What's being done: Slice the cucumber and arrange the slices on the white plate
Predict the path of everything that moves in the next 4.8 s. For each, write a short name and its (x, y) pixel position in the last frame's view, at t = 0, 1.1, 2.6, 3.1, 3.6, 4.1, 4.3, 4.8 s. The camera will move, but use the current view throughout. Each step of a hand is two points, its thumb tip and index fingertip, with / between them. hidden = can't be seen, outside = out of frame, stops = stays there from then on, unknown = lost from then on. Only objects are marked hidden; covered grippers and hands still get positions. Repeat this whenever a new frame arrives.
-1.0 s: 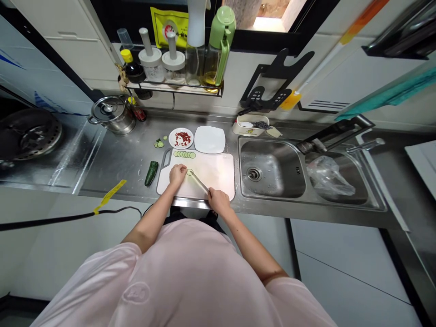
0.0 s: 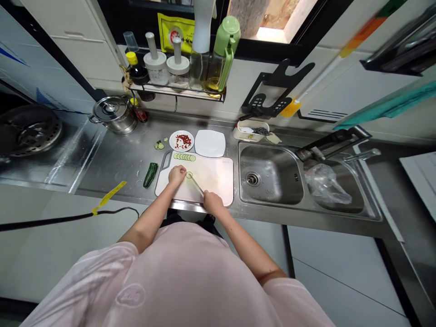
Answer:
kitchen knife: (200, 189) (199, 186) (215, 185) stops
round cucumber slice: (189, 175) (189, 175) (189, 174) (178, 165) hidden hidden hidden (177, 165)
round cucumber slice: (193, 158) (193, 158) (193, 158) (193, 158) (193, 158) (193, 159) (193, 159) (193, 172)
left hand: (185, 173)/(185, 172) (186, 173)/(185, 171) (187, 173)/(188, 172) (174, 164)/(176, 163) (181, 163)/(183, 160) (192, 160)/(192, 156) (191, 159)/(193, 157) (192, 172)/(192, 170)
right hand: (207, 199)/(205, 197) (206, 195)/(204, 194) (220, 194)/(220, 195) stops

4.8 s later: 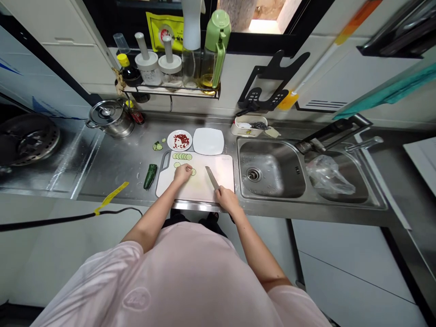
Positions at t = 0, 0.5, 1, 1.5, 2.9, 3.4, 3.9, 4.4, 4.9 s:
kitchen knife: (214, 182) (204, 187) (203, 187) (202, 186) (201, 185) (201, 185) (201, 185) (204, 188) (213, 184)
right hand: (218, 191)/(219, 192) (209, 195)/(210, 195) (209, 196)/(209, 196) (208, 196)/(207, 195) (207, 194)/(206, 192) (208, 195)/(207, 193) (208, 194)/(206, 192) (211, 199)/(210, 197) (217, 194)/(218, 195)

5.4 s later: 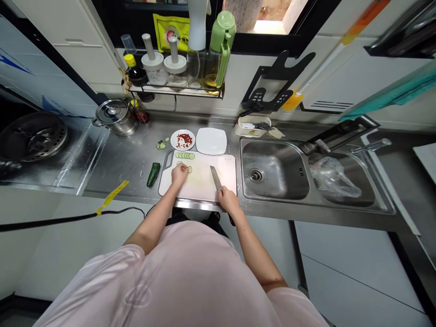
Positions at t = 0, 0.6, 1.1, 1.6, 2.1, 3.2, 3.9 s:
kitchen knife: (217, 181) (217, 180) (216, 181) (216, 180) (216, 180) (217, 180) (206, 186)
round cucumber slice: (189, 169) (181, 168) hidden hidden hidden (179, 167) (179, 167)
round cucumber slice: (191, 156) (191, 156) (191, 156) (192, 156) (192, 157) (196, 172) (196, 172)
left hand: (187, 169)/(187, 168) (177, 168)/(178, 165) (185, 162)/(185, 160) (192, 158)/(191, 154) (190, 157)/(191, 155) (196, 168)/(199, 167) (192, 169)/(194, 169)
right hand: (220, 191)/(221, 192) (220, 190)/(221, 192) (220, 190)/(221, 191) (220, 190)/(221, 192) (220, 190)/(221, 191) (220, 189)/(220, 191) (212, 195)/(212, 196)

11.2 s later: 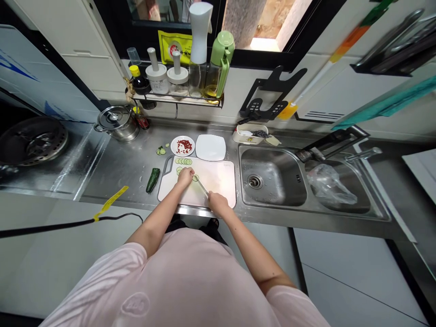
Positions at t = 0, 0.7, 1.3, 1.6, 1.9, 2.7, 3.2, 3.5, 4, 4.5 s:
kitchen knife: (204, 189) (210, 188) (219, 182) stops
round cucumber slice: (196, 178) (196, 178) (196, 178) (196, 178) (196, 178) (197, 179) (187, 179) (181, 175) stops
left hand: (191, 174)/(194, 174) (191, 174)/(194, 174) (192, 174)/(194, 174) (192, 174)/(194, 174) (195, 176)/(195, 175) (195, 178)/(196, 176) (184, 178)/(184, 176) (177, 176)/(177, 174) (183, 176)/(181, 172) (182, 174)/(182, 172)
right hand: (212, 199)/(210, 198) (216, 197)/(216, 197) (221, 193)/(222, 193) stops

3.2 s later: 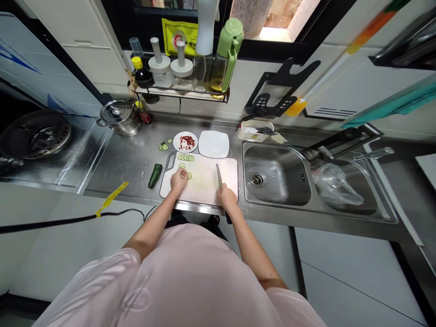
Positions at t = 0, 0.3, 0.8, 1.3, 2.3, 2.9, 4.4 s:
round cucumber slice: (189, 175) (183, 172) (182, 172) (182, 171) (180, 172) (180, 173) hidden
left hand: (186, 175)/(186, 173) (179, 172)/(179, 171) (185, 172)/(183, 168) (184, 171)/(184, 169) (183, 173)/(180, 170) (183, 174)/(180, 169) (192, 160)/(192, 157)

